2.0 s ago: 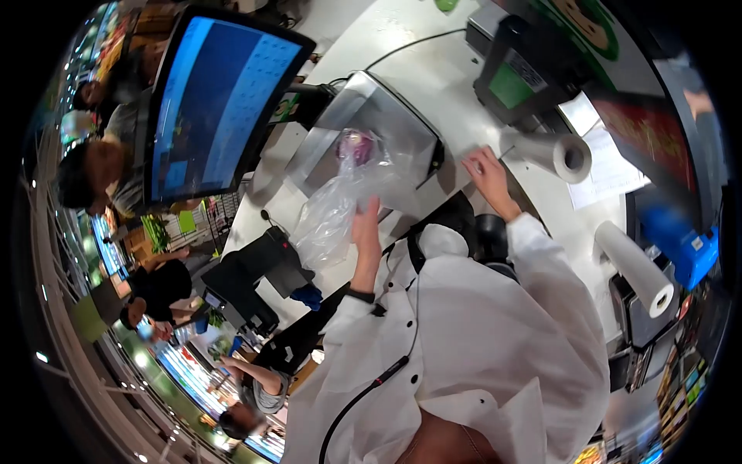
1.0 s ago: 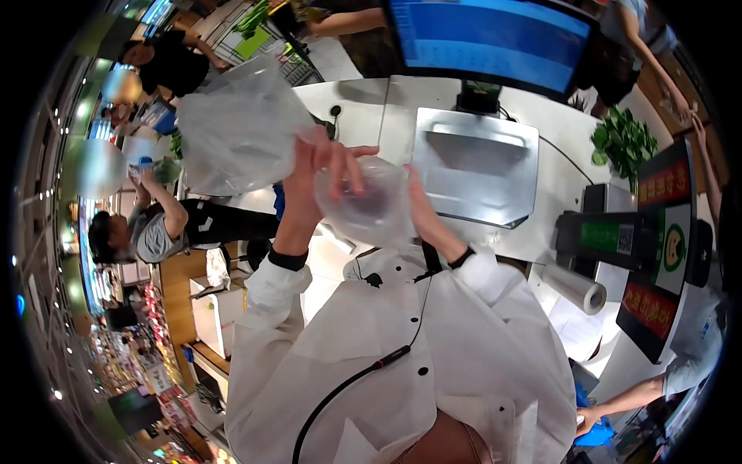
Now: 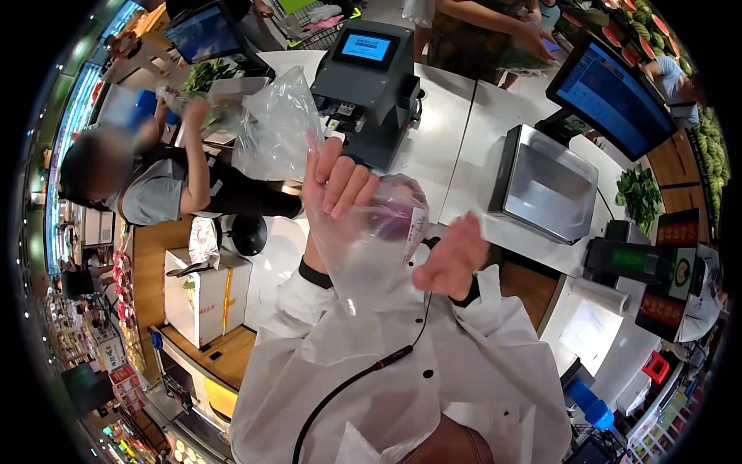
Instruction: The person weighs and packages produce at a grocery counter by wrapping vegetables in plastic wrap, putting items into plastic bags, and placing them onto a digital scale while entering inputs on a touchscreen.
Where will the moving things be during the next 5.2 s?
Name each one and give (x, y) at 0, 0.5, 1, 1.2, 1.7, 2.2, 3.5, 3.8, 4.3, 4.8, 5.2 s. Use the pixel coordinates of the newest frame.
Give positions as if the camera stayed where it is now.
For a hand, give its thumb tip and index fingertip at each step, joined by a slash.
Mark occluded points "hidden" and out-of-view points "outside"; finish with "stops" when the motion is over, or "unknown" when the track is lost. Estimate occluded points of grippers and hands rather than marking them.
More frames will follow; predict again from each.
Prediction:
clear bag with red onion: (391, 211) (423, 230) (436, 235) (413, 198) (365, 149) (368, 155) (518, 67) hidden hidden hidden hidden
left hand: (315, 142)/(317, 181) (360, 198)/(382, 217) (400, 206)/(413, 180) (379, 156)/(380, 134) (336, 124)/(332, 123) (339, 145)/(337, 133) (454, 173)/(447, 178) (409, 175)/(408, 161) (454, 205)/(455, 191) (334, 204)/(339, 195) (396, 205)/(400, 199)
right hand: (405, 270)/(415, 229) (404, 232)/(402, 200) (432, 224)/(414, 222) (407, 188)/(394, 188) (363, 148)/(352, 151) (365, 153)/(358, 156) (502, 239)/(497, 236) (504, 247)/(500, 245) (471, 205)/(472, 195) (453, 192)/(443, 193) (440, 228)/(433, 225)

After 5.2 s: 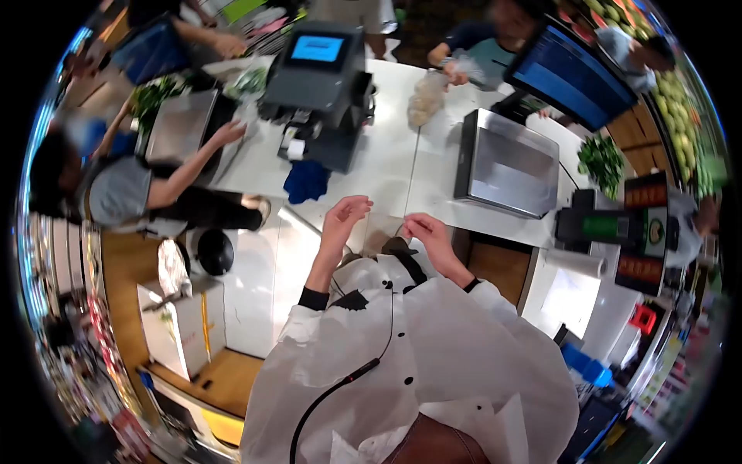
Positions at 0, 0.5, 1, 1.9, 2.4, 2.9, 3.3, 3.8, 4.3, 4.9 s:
clear bag of pale garlic: (425, 100) (425, 100) (425, 109) (517, 157) (523, 165) (516, 163) stops
left hand: (365, 207)/(368, 199) (434, 129)/(409, 99) (422, 114)/(428, 104) (536, 161)/(538, 153) (528, 188)/(543, 169) (441, 202)/(441, 188) (423, 219)/(421, 215) (422, 223)/(421, 213) (169, 360)/(171, 356) (160, 340)/(154, 341)
right hand: (411, 223)/(403, 220) (481, 246)/(474, 248) (496, 256)/(489, 258) (520, 223)/(512, 218) (527, 239)/(520, 239) (580, 172)/(592, 152) (547, 86)/(554, 57) (434, 223)/(412, 212) (269, 297)/(261, 289) (269, 280)/(274, 275)

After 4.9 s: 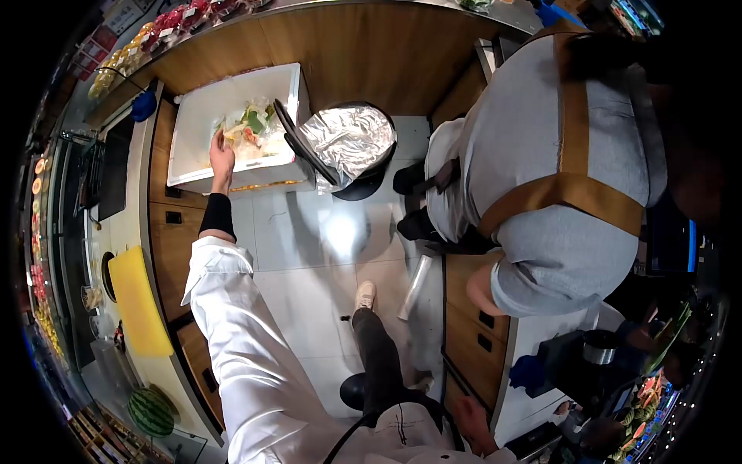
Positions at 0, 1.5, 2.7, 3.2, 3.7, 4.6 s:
clear bag of pale garlic: (528, 460) (528, 460) outside outside outside outside
left hand: (223, 142)/(217, 128) (494, 461)/(493, 457) outside outside outside outside
right hand: (456, 405)/(456, 401) outside outside outside outside outside

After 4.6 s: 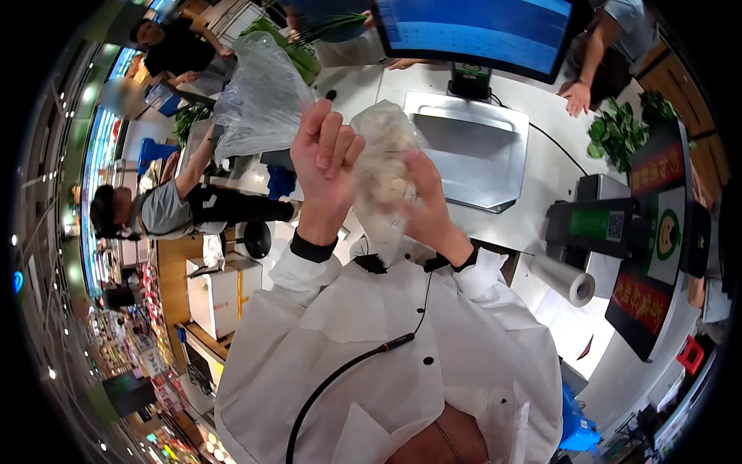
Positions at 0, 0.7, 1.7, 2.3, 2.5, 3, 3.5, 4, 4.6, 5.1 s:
clear bag of pale garlic: (385, 172) (278, 193) (239, 163) (266, 136) (279, 113) (285, 89) (262, 97) (262, 97) hidden hidden
clear bag of potatoes: hidden hidden (324, 86) (365, 97) (374, 107) (381, 121) (388, 142) (392, 139) (473, 151) (473, 144)
left hand: (309, 104)/(309, 130) (260, 167)/(265, 159) (223, 159)/(223, 156) (293, 141)/(292, 149) (299, 130)/(303, 127) (325, 130)/(318, 122) (337, 161)/(337, 159) (362, 139)/(383, 146) (431, 168)/(426, 147) (391, 165)/(390, 157)
right hand: (380, 216)/(392, 178) (326, 166)/(312, 174) (276, 161)/(269, 166) (379, 114)/(395, 103) (377, 107)/(383, 96) (381, 112)/(389, 111) (388, 117)/(391, 114) (419, 99)/(418, 108) (484, 179)/(491, 167) (527, 229)/(535, 220)

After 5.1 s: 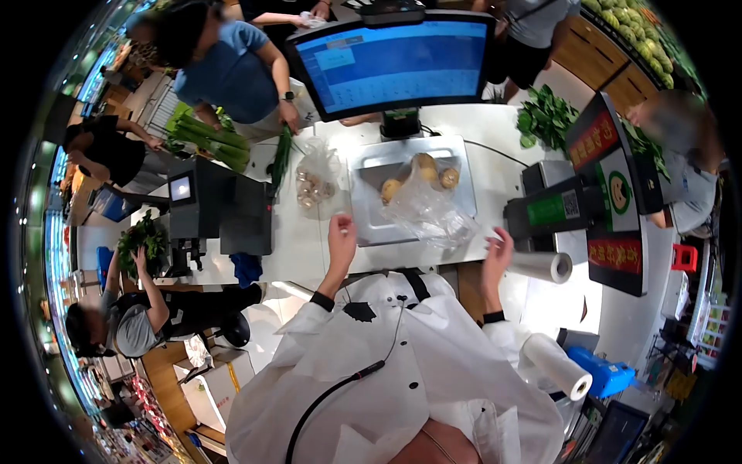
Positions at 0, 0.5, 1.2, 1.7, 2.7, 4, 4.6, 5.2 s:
clear bag of potatoes: (420, 182) (420, 182) (420, 182) (420, 182) (404, 195) (350, 200) (330, 233) (285, 282)
white price label: hidden hidden hidden (472, 232) (488, 246) (468, 207) (364, 227) (297, 272)
left hand: (352, 225)/(349, 218) (335, 241)/(335, 237) (346, 222)/(348, 219) (346, 219)/(347, 217) (438, 181)/(435, 163) (221, 127)/(245, 172) (220, 176)/(240, 213) (184, 263)/(201, 285)
right hand: (493, 239)/(497, 228) (351, 113)/(349, 99) (494, 238)/(497, 229) (468, 239)/(476, 229) (480, 258)/(489, 252) (493, 198)/(467, 177) (372, 239)/(380, 197) (311, 279)/(300, 243)

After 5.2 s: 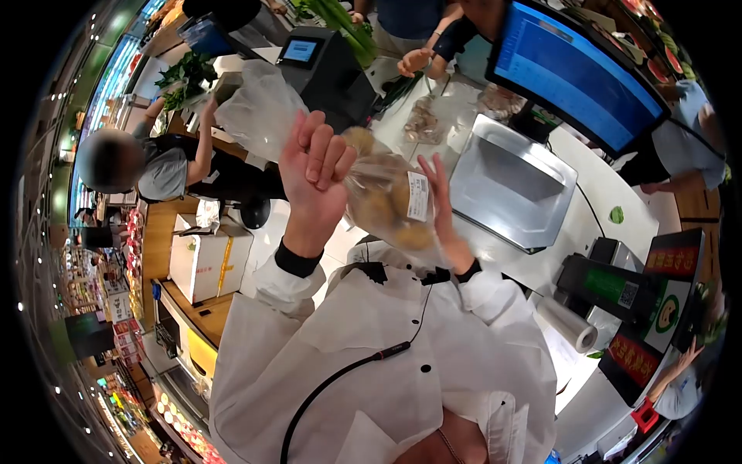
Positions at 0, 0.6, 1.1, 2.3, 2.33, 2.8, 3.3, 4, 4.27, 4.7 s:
clear bag of potatoes: (386, 197) (322, 169) (290, 154) (428, 161) (429, 160) (463, 81) stops
clear bag of brown mushrooms: (424, 121) (424, 121) (424, 121) (424, 121) (424, 121) (444, 113) (467, 102) (504, 179) (491, 182) (491, 182)
left hand: (298, 111)/(305, 146) (293, 136)/(300, 126) (265, 116)/(266, 114) (421, 140)/(427, 129) (419, 139)/(424, 128) (390, 153)/(390, 145) (455, 132)/(443, 85) (510, 202)/(540, 192) (448, 180)/(457, 171) (376, 132)/(381, 135)
right hand: (412, 211)/(426, 170) (342, 161)/(334, 163) (303, 134)/(296, 138) (444, 155)/(463, 156) (446, 148)/(471, 148) (474, 90)/(470, 92) (485, 111)/(476, 111) (505, 263)/(518, 256) (554, 324)/(548, 319) (521, 138)/(539, 128)

